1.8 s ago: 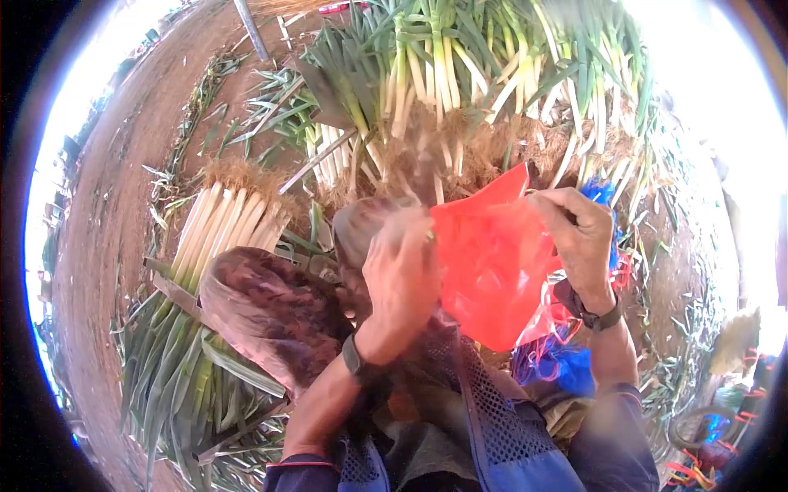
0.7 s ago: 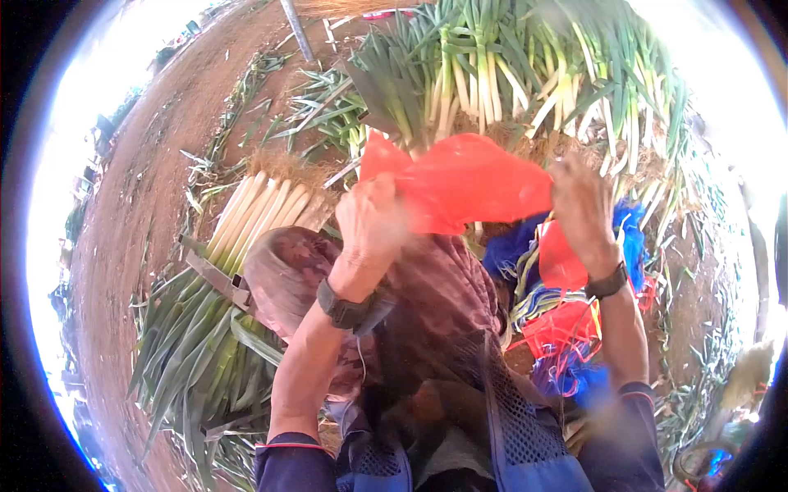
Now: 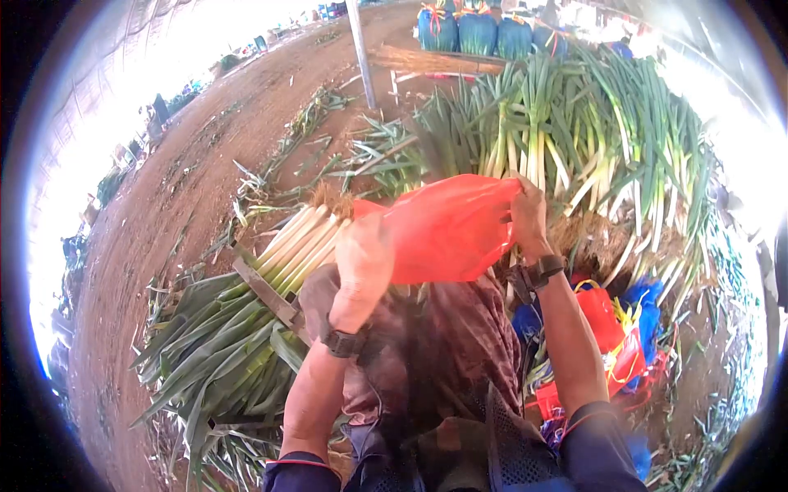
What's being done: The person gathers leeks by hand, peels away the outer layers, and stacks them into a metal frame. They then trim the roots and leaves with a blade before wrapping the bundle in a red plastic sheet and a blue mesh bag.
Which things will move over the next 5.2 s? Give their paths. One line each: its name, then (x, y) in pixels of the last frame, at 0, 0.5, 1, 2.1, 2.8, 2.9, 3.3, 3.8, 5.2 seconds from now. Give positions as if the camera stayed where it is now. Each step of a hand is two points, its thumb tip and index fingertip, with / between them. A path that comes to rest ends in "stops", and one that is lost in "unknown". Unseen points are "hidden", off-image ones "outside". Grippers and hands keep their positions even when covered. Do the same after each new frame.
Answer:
red plastic bag: (443, 229) (354, 147) (344, 177) (346, 201) (350, 226) (351, 226) (366, 224) (335, 219) (359, 236)
left hand: (382, 221)/(381, 223) (260, 156)/(267, 149) (264, 185)/(265, 173) (301, 193)/(304, 194) (304, 216)/(314, 212) (299, 217)/(306, 217) (315, 204)/(313, 207) (298, 210)/(299, 203) (370, 224)/(379, 211)
right hand: (514, 189)/(508, 170) (453, 99)/(450, 73) (414, 140)/(414, 122) (383, 200)/(379, 198) (382, 249)/(377, 260) (388, 249)/(381, 262) (388, 242)/(387, 241) (348, 233)/(353, 229) (678, 330)/(677, 319)

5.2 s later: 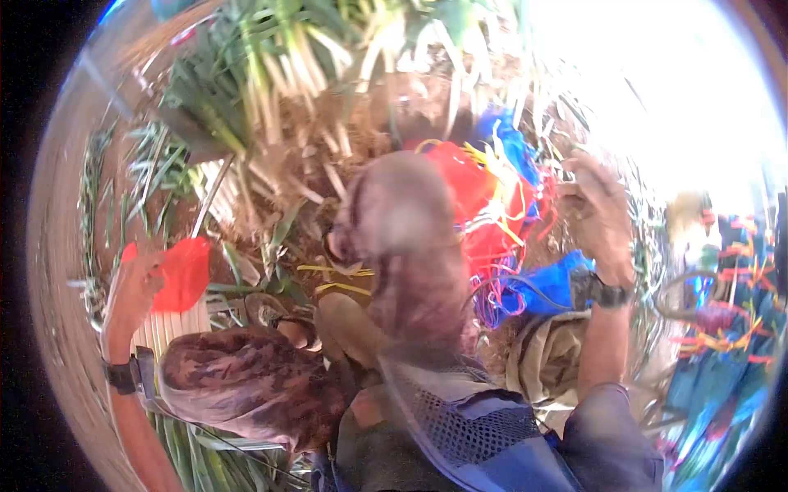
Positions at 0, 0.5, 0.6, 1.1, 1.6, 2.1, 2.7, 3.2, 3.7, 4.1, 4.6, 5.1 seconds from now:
blue mesh bag: hidden (551, 286) (544, 288) (540, 263) (516, 263) (415, 231) (436, 263) (395, 271) (212, 314) (125, 322) (149, 290) (142, 250)
left hand: (157, 277)/(156, 254) (190, 277)/(192, 248) (191, 278)/(192, 252) (266, 217)/(269, 191) (501, 238)/(493, 237) (335, 155)/(346, 152) (356, 215)/(368, 197) (231, 144)/(244, 142) (96, 239)/(95, 231) (84, 298)/(82, 286) (122, 294)/(132, 290) (58, 238)/(63, 228)
right hand: (579, 175)/(568, 158) (520, 279)/(529, 278) (522, 293)/(530, 294) (559, 246)/(556, 242) (537, 259)/(541, 250) (487, 265)/(484, 249) (470, 185)/(467, 176) (490, 231)/(493, 222) (397, 210)/(354, 208) outside/(236, 12) (237, 243)/(249, 228) (139, 119)/(141, 105)

